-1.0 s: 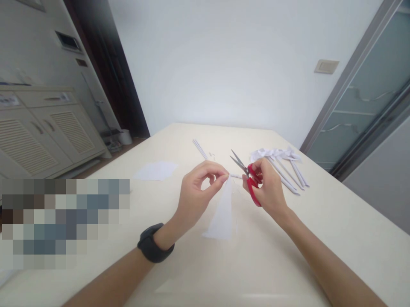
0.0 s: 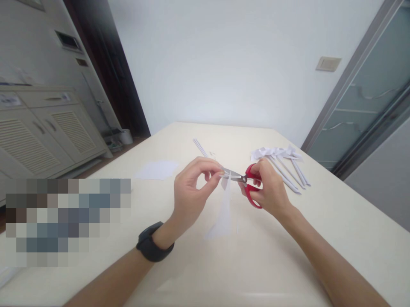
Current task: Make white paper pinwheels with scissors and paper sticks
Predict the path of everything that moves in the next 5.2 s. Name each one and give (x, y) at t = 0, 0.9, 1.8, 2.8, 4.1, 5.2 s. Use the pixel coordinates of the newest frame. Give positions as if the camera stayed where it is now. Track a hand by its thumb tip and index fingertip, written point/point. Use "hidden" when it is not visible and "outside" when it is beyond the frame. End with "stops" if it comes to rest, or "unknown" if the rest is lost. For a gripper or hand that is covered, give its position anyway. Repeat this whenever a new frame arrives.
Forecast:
red-handled scissors: (246, 180) (254, 171) (246, 190) (246, 201) stops
white paper square with slits: (224, 210) (232, 209) (233, 214) (227, 211) (230, 208) (228, 208)
left hand: (223, 174)/(224, 175) (235, 184)/(237, 186) (234, 190)/(235, 188) (230, 186)/(229, 178) (230, 192)/(231, 183) (233, 185)/(231, 188)
right hand: (246, 183)/(253, 179) (242, 177)/(250, 176) (242, 198)/(244, 196) (233, 189)/(227, 185) (238, 181)/(236, 186) (236, 181)/(236, 184)

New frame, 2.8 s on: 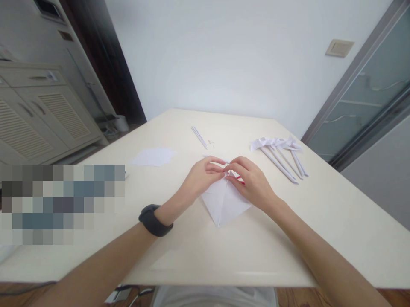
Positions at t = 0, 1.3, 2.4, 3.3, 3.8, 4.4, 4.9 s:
white paper square with slits: (224, 198) (226, 195) (225, 195) (224, 193) (223, 195) (228, 201) (226, 208)
left hand: (228, 173)/(226, 165) (227, 179)/(228, 171) (230, 172)/(229, 175) (228, 172)/(229, 174) (230, 173)/(231, 174) (231, 175)/(232, 180) (231, 179)/(234, 183)
right hand: (230, 176)/(224, 172) (235, 168)/(233, 173) (234, 168)/(234, 171) (235, 166)/(233, 170) (234, 171)/(233, 173) (236, 174)/(233, 174) (236, 178)/(233, 182)

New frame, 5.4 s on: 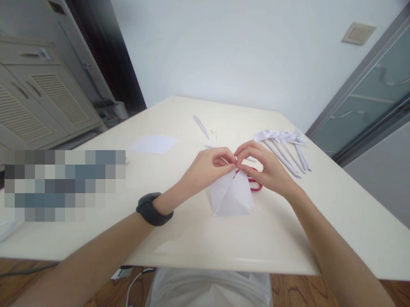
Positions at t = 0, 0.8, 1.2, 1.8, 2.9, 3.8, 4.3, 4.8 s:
red-handled scissors: (250, 180) (250, 180) (250, 180) (250, 180) (250, 180) (250, 180) (250, 180) (238, 176)
white paper square with slits: (231, 191) (240, 184) (241, 189) (239, 191) (235, 185) (234, 183) (233, 183) (224, 189)
left hand: (237, 166)/(238, 167) (240, 162)/(242, 163) (241, 162)/(241, 163) (242, 160)/(242, 160) (240, 157)/(239, 161) (235, 160)/(239, 160) (234, 158)/(237, 160) (232, 148)/(234, 151)
right hand: (241, 166)/(239, 168) (243, 161)/(244, 161) (245, 160)/(243, 159) (243, 161)/(244, 163) (246, 159)/(246, 159) (245, 161)/(242, 162) (245, 158)/(243, 161) (247, 184)/(249, 182)

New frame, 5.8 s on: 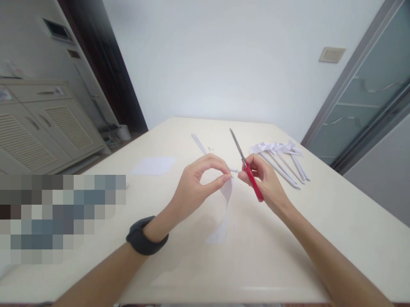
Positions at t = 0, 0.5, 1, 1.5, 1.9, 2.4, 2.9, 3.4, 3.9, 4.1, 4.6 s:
red-handled scissors: (247, 168) (238, 176) (238, 176) (238, 176) (237, 177) (237, 178) (240, 172) (255, 202) (244, 204) stops
white paper square with slits: (224, 211) (222, 207) (219, 208) (218, 207) (225, 202) (215, 205) (222, 201) (228, 211) (225, 215) (228, 212) (230, 210)
left hand: (229, 177)/(229, 179) (228, 175)/(231, 173) (224, 172)/(229, 172) (224, 171)/(226, 172) (222, 171)/(225, 172) (222, 172)/(226, 172) (226, 173)/(227, 174) (229, 181)/(229, 183) (229, 187)/(228, 188) (227, 185)/(226, 178) (225, 185)/(224, 171)
right hand: (236, 174)/(247, 173) (234, 183)/(240, 177) (236, 183)/(243, 176) (240, 183)/(242, 176) (241, 183)/(243, 177) (240, 183)/(244, 178) (239, 175)/(247, 176) (248, 198)/(246, 195) (235, 181)/(235, 182) (230, 189)/(231, 185) (230, 185)/(228, 186)

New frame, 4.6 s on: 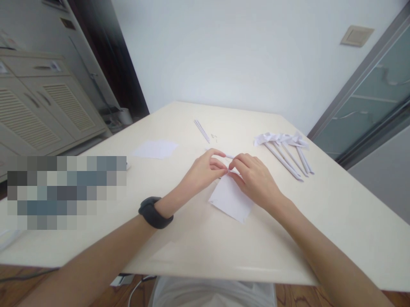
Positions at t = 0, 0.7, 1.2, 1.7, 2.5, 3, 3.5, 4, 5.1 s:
white paper square with slits: (232, 196) (231, 189) (230, 182) (228, 173) (228, 169) (232, 166) (233, 166) (233, 165) (230, 164)
left hand: (228, 171)/(227, 158) (230, 179)/(229, 165) (225, 174)/(230, 170) (227, 168)/(230, 170) (227, 168)/(234, 163) (221, 169)/(230, 163) (226, 167)/(230, 159) (230, 172)/(231, 160) (221, 167)/(229, 170)
right hand: (233, 171)/(230, 172) (240, 165)/(236, 169) (239, 166)/(233, 171) (241, 168)/(234, 172) (240, 165)/(235, 166) (243, 155)/(237, 174) (239, 162)/(240, 168) (237, 165)/(240, 168) (235, 159)/(229, 177)

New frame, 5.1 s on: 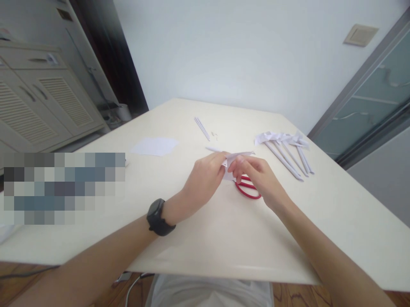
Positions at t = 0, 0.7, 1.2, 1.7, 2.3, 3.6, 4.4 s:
left hand: (222, 165)/(230, 168) (222, 168)/(233, 162) (225, 167)/(230, 159) (230, 170)/(234, 160) (231, 165)/(234, 160) stops
right hand: (237, 157)/(231, 175) (227, 171)/(230, 180) (232, 170)/(232, 176) (239, 167)/(237, 173) (237, 167)/(237, 173) stops

